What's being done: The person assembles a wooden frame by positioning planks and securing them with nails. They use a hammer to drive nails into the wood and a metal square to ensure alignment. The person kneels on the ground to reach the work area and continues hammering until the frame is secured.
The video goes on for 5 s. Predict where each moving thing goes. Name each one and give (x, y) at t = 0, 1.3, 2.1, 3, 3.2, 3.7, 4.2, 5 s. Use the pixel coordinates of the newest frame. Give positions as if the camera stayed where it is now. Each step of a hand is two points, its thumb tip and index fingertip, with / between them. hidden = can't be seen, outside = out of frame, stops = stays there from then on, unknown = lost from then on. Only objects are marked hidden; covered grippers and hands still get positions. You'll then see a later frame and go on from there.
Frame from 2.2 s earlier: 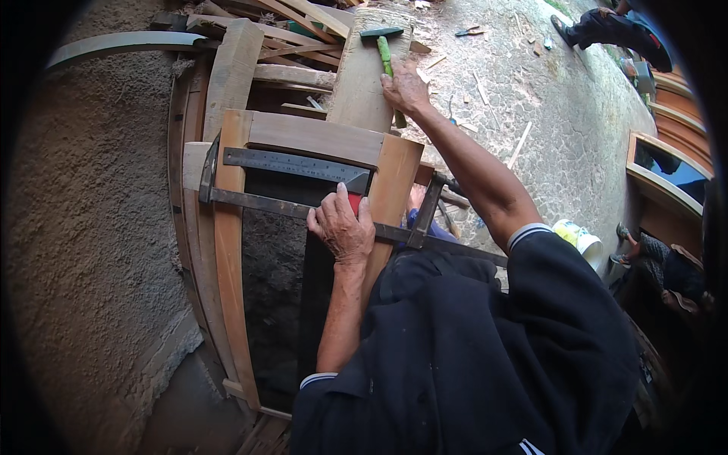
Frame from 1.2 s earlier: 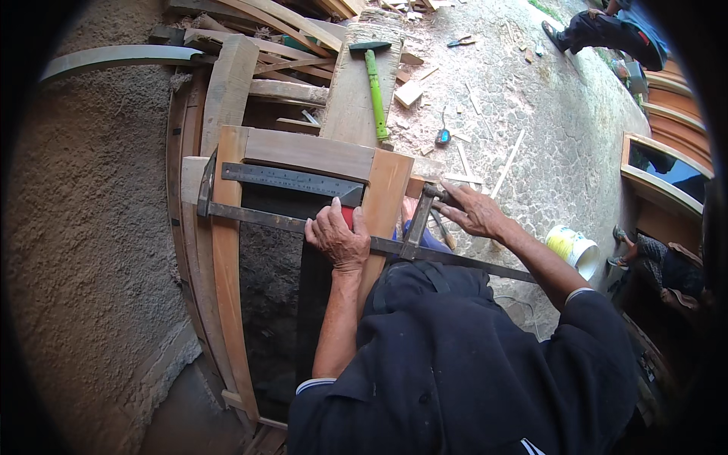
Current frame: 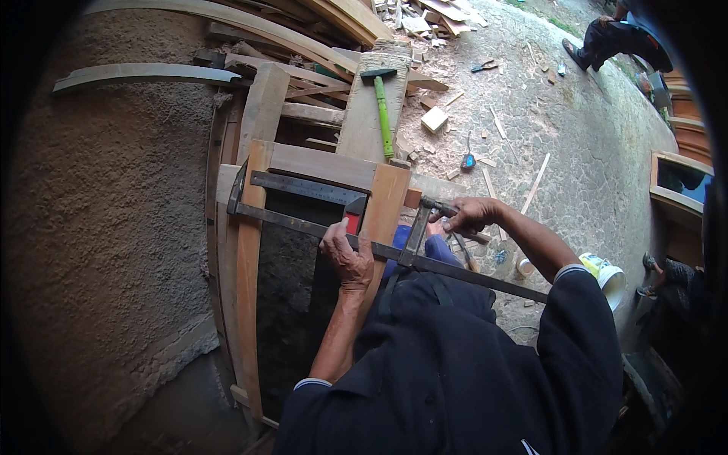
long metal bar clamp: (375, 248) (386, 254) (392, 254) (398, 257) (384, 255) (373, 255) (393, 253) (376, 253)
left hand: (364, 232)/(345, 221) (398, 232)/(413, 231) (397, 230)/(412, 232) (392, 231)/(412, 231) (399, 231)/(412, 228) (405, 226)/(421, 230) (405, 225)/(413, 224) (406, 220)/(422, 222)
right hand: (446, 228)/(434, 225) (446, 222)/(445, 202) (473, 214)/(465, 217) (475, 217)/(475, 206) (467, 234)/(472, 218) (445, 266)/(453, 266) stops

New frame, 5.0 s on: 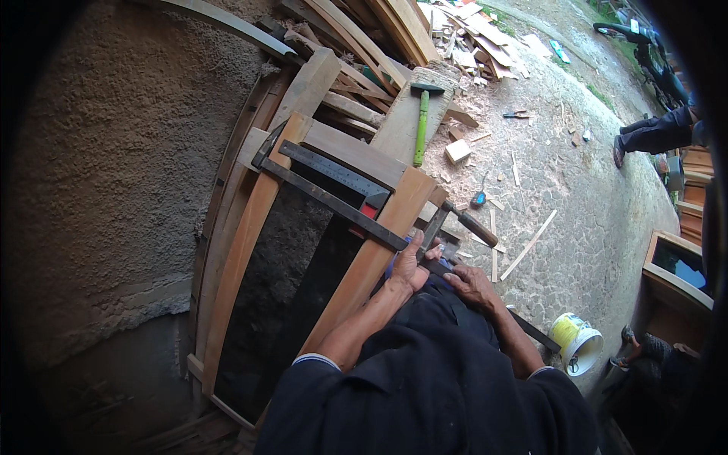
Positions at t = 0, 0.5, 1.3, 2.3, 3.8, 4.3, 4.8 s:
left hand: (417, 228)/(431, 235) (410, 231)/(413, 230) (406, 230)/(415, 233) (469, 217)/(438, 204) (469, 212)/(446, 207) (384, 131)/(377, 117) (298, 113)/(294, 124)
right hand: (447, 277)/(453, 280) (447, 279)/(452, 283) (493, 230)/(486, 236) (493, 231)/(483, 245) (460, 230)/(463, 228) (461, 232)/(473, 225) (464, 245)/(470, 245)

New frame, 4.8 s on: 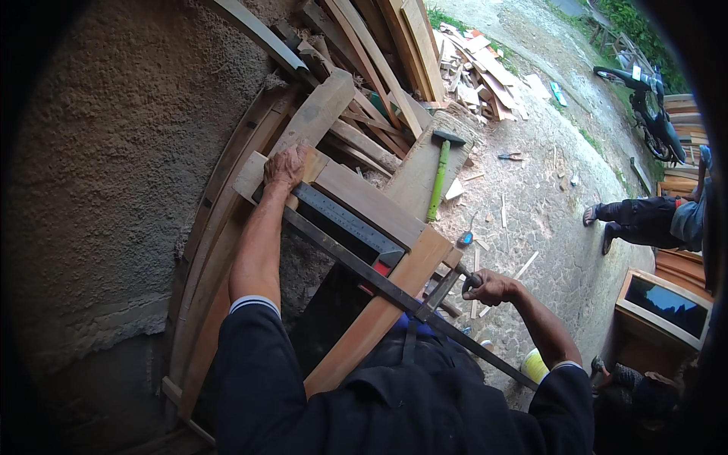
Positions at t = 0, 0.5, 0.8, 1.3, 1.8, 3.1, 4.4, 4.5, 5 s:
right hand: (464, 299)/(468, 298) (465, 300)/(464, 299) (464, 287)/(469, 274) (459, 294)/(471, 279) (471, 287)/(475, 274) (467, 302)/(468, 301) (465, 291)/(469, 281) stops

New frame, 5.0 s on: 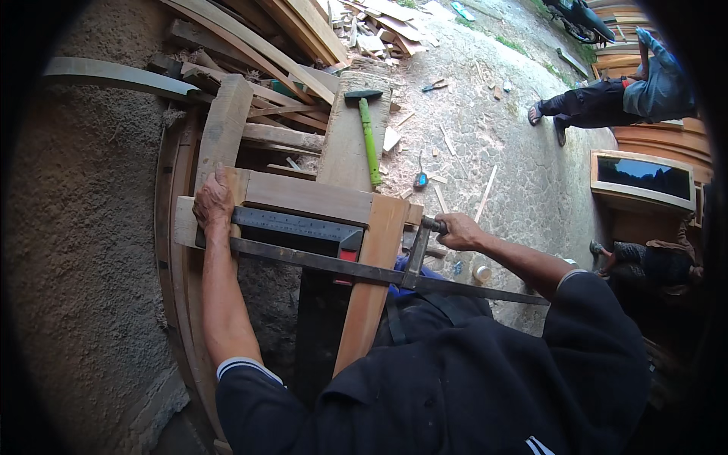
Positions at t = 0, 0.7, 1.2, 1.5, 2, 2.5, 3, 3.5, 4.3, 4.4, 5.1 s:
green-handled hammer: (369, 132) (369, 132) (371, 131) (374, 126) (383, 115) (216, 129) (188, 148) (182, 145) (202, 160) (226, 159) (437, 245)
long metal bar clamp: (379, 274) (376, 270) (365, 265) (367, 265) stops
left hand: (220, 163)/(218, 178) (221, 163)/(221, 178) (213, 214)/(198, 211) (239, 222)/(221, 211) (202, 278)/(198, 278) (207, 289)/(226, 303) (208, 291)/(227, 305) (207, 291)/(227, 304) (206, 291)/(222, 304) (205, 291)/(221, 305) (194, 295)/(198, 303)
right hand: (440, 237)/(441, 231) (445, 247)/(443, 242) (368, 146)/(372, 122) (373, 141)/(377, 112) (379, 123)/(383, 122) (228, 125)/(220, 129) (190, 135)/(191, 140) (195, 142)/(199, 145) (215, 155)/(214, 156) (243, 161)/(243, 157) (433, 243)/(431, 227)

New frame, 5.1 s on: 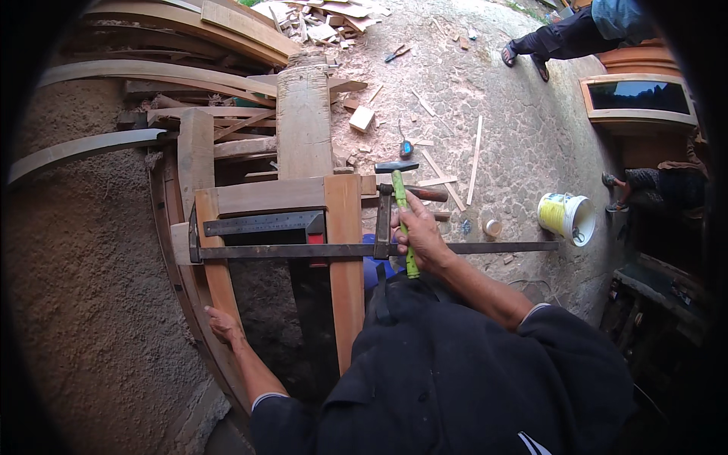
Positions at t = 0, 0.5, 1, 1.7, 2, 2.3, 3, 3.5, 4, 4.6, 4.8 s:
green-handled hammer: (403, 209) (401, 216) (431, 196) (332, 116) (323, 108) (325, 109) (359, 156) (347, 154) (322, 116) (315, 110) (316, 110)
left hand: (209, 307)/(216, 314) (203, 307)/(214, 316) (205, 306)/(212, 314) (206, 304)/(222, 314) (208, 304)/(223, 314) (208, 303)/(223, 314) (208, 304)/(223, 315) (210, 304)/(225, 313) (304, 249)/(283, 247) (332, 236)/(313, 230) (333, 235)/(315, 229)
right hand: (400, 209)/(398, 193) (405, 214)/(411, 190) (421, 200)/(432, 180) (336, 128)/(329, 104) (322, 128)/(319, 100) (331, 129)/(324, 103) (362, 158)/(356, 156) (348, 159)/(338, 147) (316, 123)/(314, 104) (311, 118)/(316, 104) (311, 118)/(316, 105)

